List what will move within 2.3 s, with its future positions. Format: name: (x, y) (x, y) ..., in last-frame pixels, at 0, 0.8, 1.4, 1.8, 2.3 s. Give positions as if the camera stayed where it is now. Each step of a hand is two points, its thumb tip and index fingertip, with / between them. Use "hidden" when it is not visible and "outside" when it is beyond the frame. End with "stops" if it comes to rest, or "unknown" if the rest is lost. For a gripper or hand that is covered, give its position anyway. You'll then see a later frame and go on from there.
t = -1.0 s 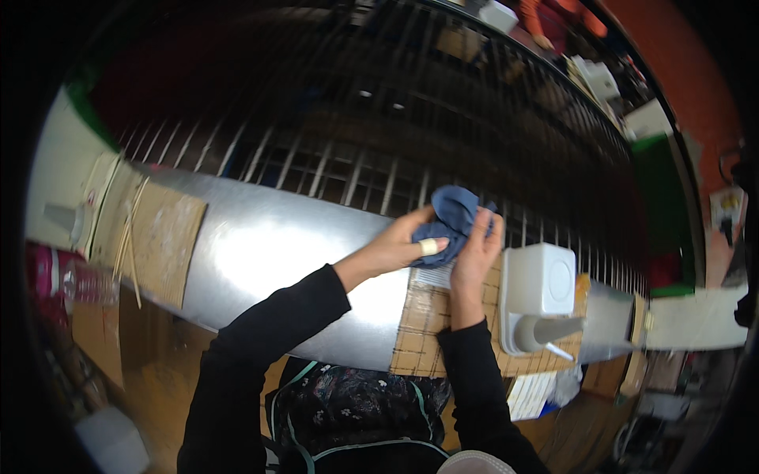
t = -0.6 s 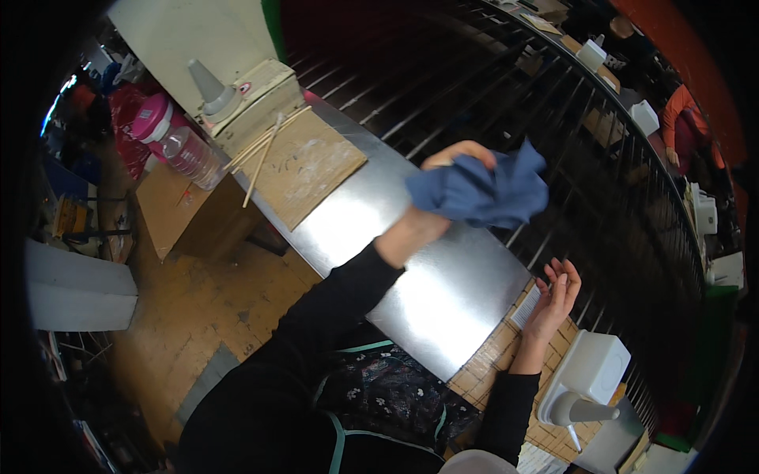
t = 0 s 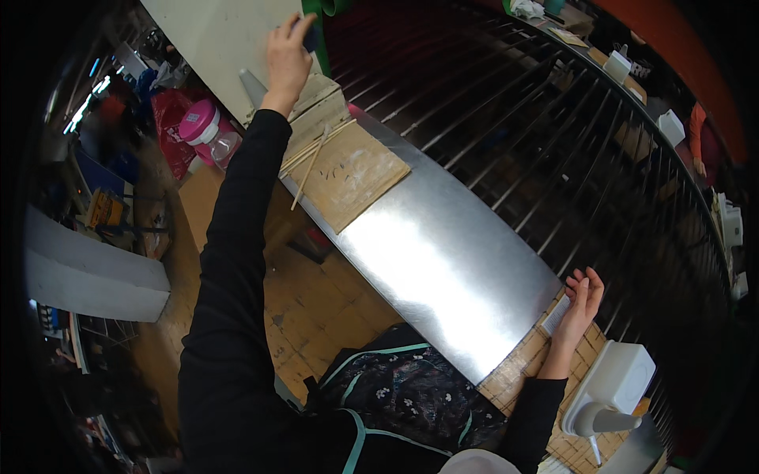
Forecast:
blue cloth: (310, 36) (309, 81) stops
left hand: (304, 48)/(315, 18) (378, 130)/(376, 117) (571, 331)/(596, 286) (516, 417)/(554, 415) (558, 219)/(550, 170)
right hand: (587, 279)/(586, 268) (581, 274)/(568, 272) (618, 297)/(602, 249) (628, 307)/(624, 259) (585, 284)/(561, 231)

